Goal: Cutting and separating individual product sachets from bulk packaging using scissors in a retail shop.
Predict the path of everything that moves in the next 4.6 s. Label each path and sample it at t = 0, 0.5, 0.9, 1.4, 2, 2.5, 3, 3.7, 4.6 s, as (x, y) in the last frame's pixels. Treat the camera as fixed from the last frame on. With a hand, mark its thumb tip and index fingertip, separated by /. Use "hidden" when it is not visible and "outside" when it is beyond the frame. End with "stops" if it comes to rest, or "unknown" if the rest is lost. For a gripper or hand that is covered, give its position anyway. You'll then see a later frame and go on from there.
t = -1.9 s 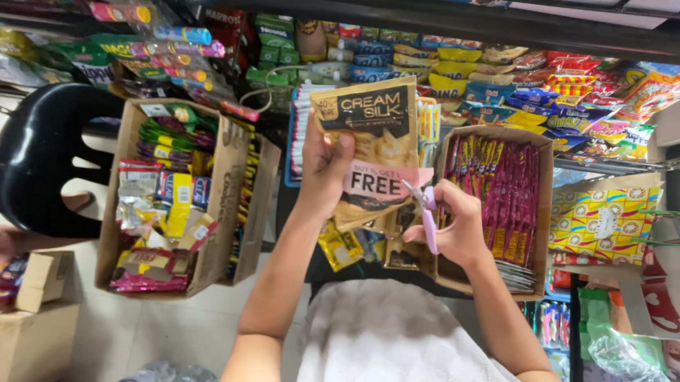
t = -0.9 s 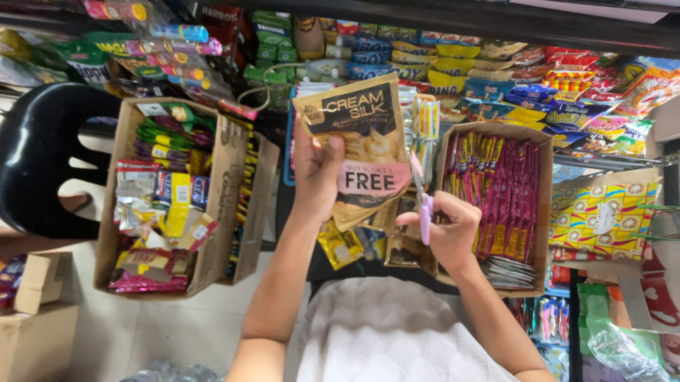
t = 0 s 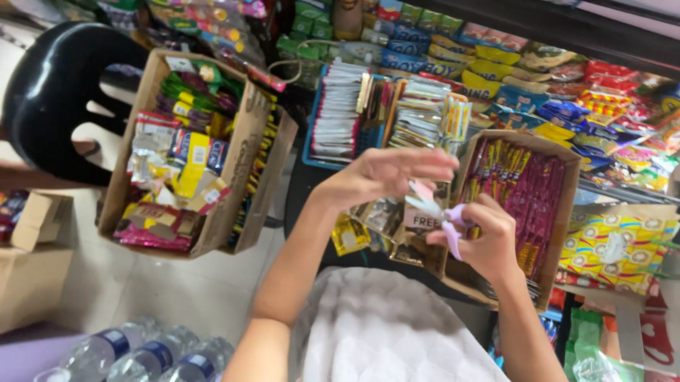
purple-handled scissors: (444, 220) (419, 262) (438, 239) (422, 232) (471, 207) (499, 209) (547, 179) (520, 245) (513, 269)
gold Cream Silk sachet strip: (422, 214) (422, 214) (422, 214) (422, 214) (422, 214) (422, 181) (462, 149) (484, 139) (503, 176)
pink label scrap: (422, 189) (369, 175) hidden hidden hidden hidden hidden hidden hidden
left hand: (404, 187)/(441, 153) (372, 171)/(371, 169) (191, 185)/(190, 175) (190, 198)/(182, 184) (361, 188)/(362, 184) (421, 186)/(424, 177) (433, 192)/(406, 134) (448, 189)/(458, 117) (460, 219)/(506, 164)
right hand: (431, 228)/(456, 221) (431, 300)/(426, 277) (441, 268)/(444, 263) (417, 254)/(425, 250) (447, 223)/(452, 222) (471, 217)/(474, 213) (476, 188)/(490, 182) (526, 294)/(501, 262) (528, 319)/(520, 290)

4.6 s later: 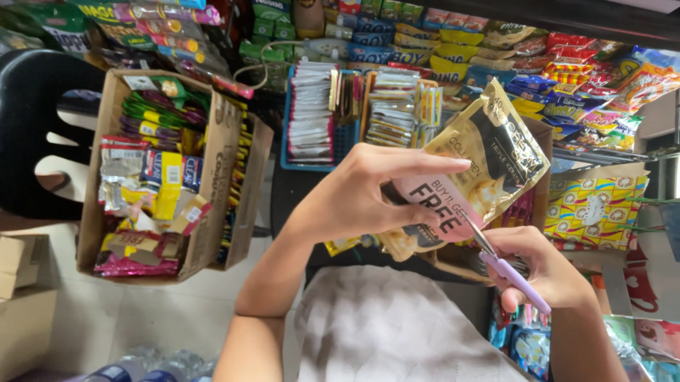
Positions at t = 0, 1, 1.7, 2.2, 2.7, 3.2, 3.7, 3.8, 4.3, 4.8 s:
purple-handled scissors: (493, 257) (486, 248) (477, 249) (476, 255) (475, 256) (473, 244) (469, 246) (471, 245) (581, 199) (402, 84)
gold Cream Silk sachet strip: (462, 175) (456, 173) (453, 181) (453, 202) (454, 201) (453, 210) (453, 220) (454, 225) (409, 228) (362, 208)
single gold Cream Silk sachet: hidden hidden hidden hidden hidden hidden hidden hidden (457, 167) (384, 115)
left hand: (429, 221)/(464, 161) (427, 219)/(460, 161) (429, 229)/(464, 166) (435, 236)/(476, 185) (430, 224)/(470, 172) (434, 237)/(483, 192) (440, 245)/(477, 200) (442, 251)/(481, 213) (415, 211)/(436, 183) (351, 200)/(349, 168)
right hand: (511, 308)/(503, 275) (499, 301)/(505, 272) (480, 294)/(494, 274) (479, 293)/(452, 255) (467, 288)/(456, 258) (468, 279)/(462, 261) (465, 266)/(458, 248) (463, 265)/(457, 235) (517, 225)/(519, 181) (397, 99)/(409, 101)

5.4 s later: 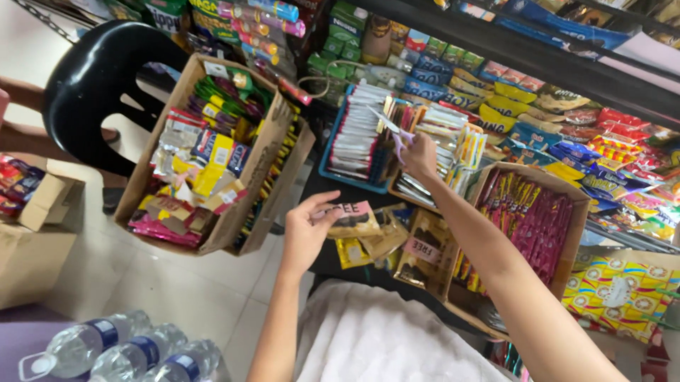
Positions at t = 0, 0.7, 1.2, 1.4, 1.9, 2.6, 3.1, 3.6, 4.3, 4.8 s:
purple-handled scissors: (398, 133) (516, 188) (488, 233) (489, 256) (498, 271) (493, 268) (492, 268) (486, 275) stops
gold Cream Silk sachet strip: (351, 221) (441, 195) (441, 146) (460, 151) (480, 187) (481, 187) (486, 189) (488, 220) (480, 224) (478, 235)
left hand: (339, 212)/(338, 194) (418, 214)/(415, 178) (416, 171)/(414, 146) (425, 174)/(427, 112) (444, 204)/(476, 134) (444, 205)/(477, 135) (447, 206)/(478, 134) (453, 238)/(507, 190) (452, 243)/(501, 193) (459, 255)/(507, 213)
right hand: (400, 145)/(409, 150) (462, 201)/(481, 200) (502, 269)/(481, 263) (512, 304)/(489, 288) (516, 330)/(503, 301) (504, 321)/(504, 302) (498, 318)/(503, 302) (497, 323)/(491, 306) (491, 320)/(492, 303) (495, 314)/(484, 297)

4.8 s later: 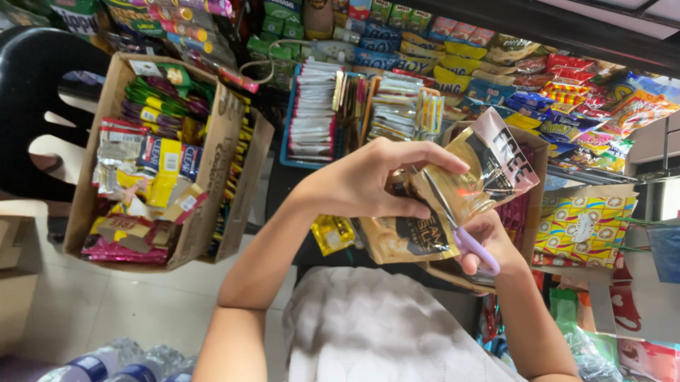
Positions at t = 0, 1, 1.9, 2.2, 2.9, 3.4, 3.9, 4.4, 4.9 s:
purple-handled scissors: (457, 230) (481, 147) (383, 112) (393, 158) (466, 172) (473, 223) (468, 224) (471, 226) (468, 230)
gold Cream Silk sachet strip: (441, 196) (381, 232) (305, 174) (348, 162) (397, 103) (432, 126) (435, 139) (437, 146) (435, 152)
single gold Cream Silk sachet: hidden (429, 188) (360, 105) hidden hidden hidden hidden hidden hidden
left hand: (427, 220)/(465, 169) (393, 227)/(425, 197) (293, 170)/(294, 162) (357, 157)/(357, 146) (382, 138)/(355, 59) (410, 174)/(426, 113) (417, 195)/(437, 129) (416, 200)/(440, 137) (414, 205)/(441, 142)
right hand: (474, 267)/(462, 253) (446, 187)/(443, 161) (375, 126)/(372, 126) (384, 166)/(381, 154) (447, 197)/(441, 188) (490, 274)/(472, 250) (482, 276)/(472, 252) (486, 279)/(474, 254) (483, 281)/(481, 261)

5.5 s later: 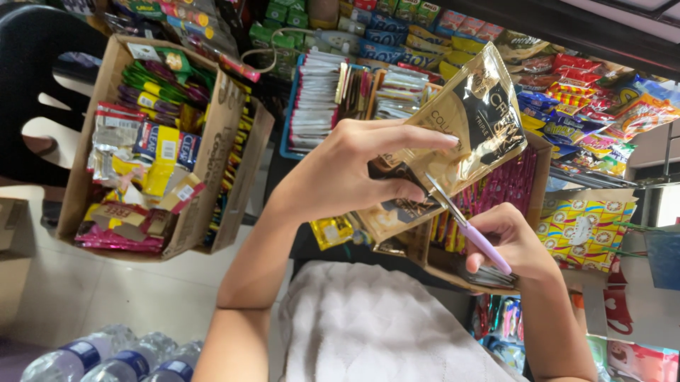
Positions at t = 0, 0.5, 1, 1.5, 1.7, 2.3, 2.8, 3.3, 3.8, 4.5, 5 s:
purple-handled scissors: (464, 223) (461, 227) (457, 225) (455, 231) (456, 232) (453, 228) (448, 224) (522, 170) (374, 87) (385, 127) (469, 102)
gold Cream Silk sachet strip: (441, 149) (445, 170) (439, 172) (437, 196) (433, 194) (432, 194) (419, 219) (368, 202) (295, 166) (327, 158) (395, 136)
single gold Cream Silk sachet: hidden hidden hidden hidden hidden hidden (473, 160) (408, 129) (359, 115) (360, 99) hidden
left hand: (419, 199)/(451, 140) (427, 217)/(467, 160) (426, 219)/(463, 157) (427, 235)/(475, 171) (429, 236)/(473, 168) (428, 231)/(467, 166) (427, 238)/(469, 180) (390, 196)/(406, 142) (295, 150)/(269, 111) (331, 143)/(326, 137) (378, 175)/(355, 113)
right hand: (468, 267)/(485, 258) (474, 273)/(468, 256) (458, 265)/(472, 255) (469, 266)/(451, 254) (472, 273)/(458, 256) (456, 266)/(460, 253) (449, 257)/(429, 232) (469, 207)/(476, 169) (372, 97)/(380, 105) (371, 138)/(363, 132) (450, 131)/(447, 127)

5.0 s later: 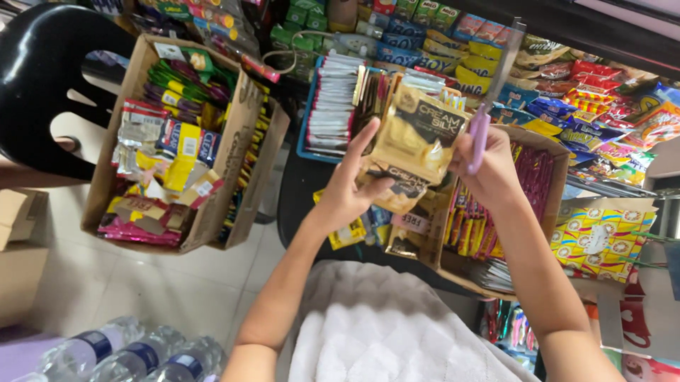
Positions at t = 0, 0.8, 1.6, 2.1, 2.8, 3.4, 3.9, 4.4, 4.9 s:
purple-handled scissors: (483, 111) (466, 221) (466, 229) (461, 235) (455, 240) (450, 239) (450, 240) stops
gold Cream Silk sachet strip: (409, 143) (407, 142) (416, 160) (412, 165) (414, 171) (405, 175) (408, 188) (407, 188) (411, 201)
left hand: (391, 182)/(371, 120) (394, 174)/(406, 113) (402, 194)/(423, 133) (395, 200)/(424, 137) (398, 210)/(429, 145) (396, 209)/(425, 144) (403, 219)/(430, 137) (405, 217)/(428, 144) (408, 221)/(436, 168)
right hand: (464, 140)/(461, 136) (509, 274)/(473, 270) (516, 280)/(480, 277) (484, 273)/(476, 282) (491, 286)/(466, 286) (480, 283)/(460, 288) (482, 284)/(452, 287) (472, 282)/(460, 290) (475, 286)/(438, 280)

